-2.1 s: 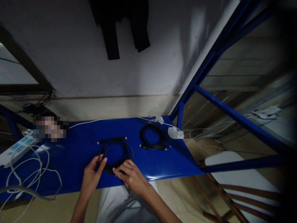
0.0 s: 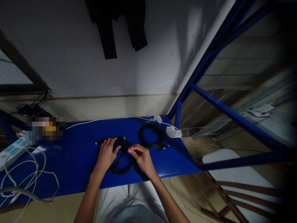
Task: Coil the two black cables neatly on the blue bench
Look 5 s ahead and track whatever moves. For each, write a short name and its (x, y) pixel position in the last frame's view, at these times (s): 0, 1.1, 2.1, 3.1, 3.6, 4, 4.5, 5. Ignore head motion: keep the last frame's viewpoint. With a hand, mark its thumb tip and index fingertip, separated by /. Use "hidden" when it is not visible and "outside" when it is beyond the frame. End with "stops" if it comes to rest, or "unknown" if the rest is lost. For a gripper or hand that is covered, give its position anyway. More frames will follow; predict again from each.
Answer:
coiled black cable: (121, 157) (120, 159) (122, 161) (123, 163) stops
left hand: (119, 145)/(118, 139) (117, 147)/(121, 141) (115, 145)/(117, 143) (113, 147)/(115, 146) (114, 146)/(117, 145) (114, 149)/(115, 145) (113, 149)/(112, 142) (114, 148)/(113, 145)
right hand: (129, 150)/(129, 151) (118, 148)/(115, 143) (117, 147)/(121, 140) (116, 150)/(119, 144) stops

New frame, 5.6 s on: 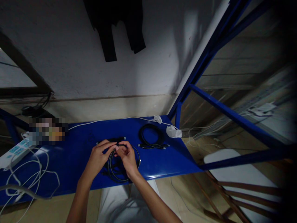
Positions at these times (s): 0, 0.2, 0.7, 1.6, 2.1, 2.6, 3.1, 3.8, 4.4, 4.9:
coiled black cable: (124, 163) (124, 163) (124, 163) (120, 157) (116, 155) (112, 153) (112, 153) (112, 147) stops
coiled black cable: hidden hidden hidden (113, 153) (114, 152) (113, 152) (113, 151) (112, 147) stops
left hand: (115, 146)/(118, 144) (114, 147)/(118, 144) (114, 146)/(113, 147) (113, 141)/(111, 144) (112, 135)/(110, 137) (110, 135)/(109, 136) (104, 138)/(106, 136) (86, 145)/(87, 142) (83, 144)/(80, 145) (81, 145)/(80, 145)
right hand: (116, 148)/(120, 144) (117, 147)/(120, 144) (116, 147)/(119, 144) (125, 174)/(123, 168) (117, 172)/(116, 170) (107, 169)/(110, 166) (111, 175)/(111, 164) (132, 153)/(132, 144) (152, 148)/(150, 145) (156, 143)/(151, 139)

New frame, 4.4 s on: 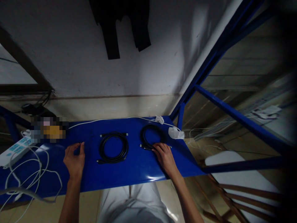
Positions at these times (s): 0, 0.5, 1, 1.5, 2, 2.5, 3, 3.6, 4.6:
coiled black cable: (153, 136) (157, 133) (155, 134) (152, 139) (161, 138) (127, 157) (128, 157) (117, 150) (118, 147)
left hand: (84, 143)/(81, 145) (82, 145)/(81, 145) (111, 154)/(112, 152) (136, 158)/(138, 156) (145, 160)/(149, 157) (128, 174)/(131, 174) (117, 173)/(120, 173) (112, 156)/(114, 155) (117, 150)/(117, 153)
right hand: (154, 150)/(152, 146) (158, 145)/(154, 141) (158, 155)/(151, 150) (155, 160)/(147, 156) (162, 162)/(155, 160) (131, 172)/(126, 168) (124, 178)/(120, 168) (115, 164)/(115, 162) (117, 164)/(121, 160)

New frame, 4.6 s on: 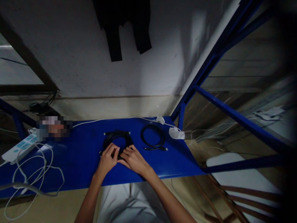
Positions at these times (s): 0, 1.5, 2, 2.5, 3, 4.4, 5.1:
coiled black cable: (116, 146) (122, 141) stops
coiled black cable: (119, 146) (124, 141) (124, 143) stops
coiled black cable: (116, 145) (122, 141) stops
left hand: (118, 149)/(118, 151) (124, 155)/(128, 152) (122, 157)/(127, 154) (121, 157)/(125, 156) (123, 156)/(125, 156) (125, 153)/(129, 151) (125, 150)/(128, 151)
right hand: (118, 162)/(123, 158) (127, 155)/(124, 148) (127, 155)/(124, 152) (127, 156)/(123, 152) (126, 155)/(125, 152) (127, 156)/(125, 152) (125, 158)/(124, 153)

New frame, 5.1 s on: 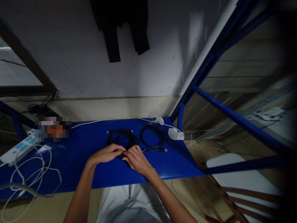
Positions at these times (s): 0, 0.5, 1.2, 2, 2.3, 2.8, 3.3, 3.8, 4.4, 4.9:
left hand: (123, 151)/(127, 152) (128, 151)/(120, 154) (125, 153)/(124, 155) (124, 154)/(125, 151) (124, 153)/(125, 150) (125, 151)/(125, 152) (125, 150)/(124, 151) (124, 151)/(125, 152) (117, 155)/(121, 149) (117, 156)/(121, 148)
right hand: (124, 159)/(122, 154) (123, 160)/(123, 156) (123, 160)/(123, 156) (123, 160)/(122, 155) (123, 159)/(122, 154) (124, 159)/(122, 154) (124, 159)/(122, 154) (126, 157)/(120, 154) (119, 153)/(115, 152) (126, 158)/(121, 148)

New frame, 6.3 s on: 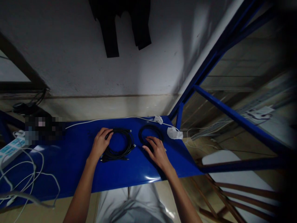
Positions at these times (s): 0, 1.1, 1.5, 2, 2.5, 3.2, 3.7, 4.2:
left hand: (112, 133)/(114, 130) (89, 136)/(86, 134) (89, 137)/(90, 136) (87, 132)/(88, 130) (117, 128)/(120, 126) (117, 132)/(121, 128) (116, 131)/(119, 128) (119, 132)/(119, 129)
right hand: (144, 146)/(144, 139) (123, 131)/(121, 130) (123, 131)/(122, 129) (123, 130)/(122, 130) (123, 130)/(122, 131) (124, 129)/(121, 129) (119, 128)/(116, 130) (119, 128)/(117, 129)

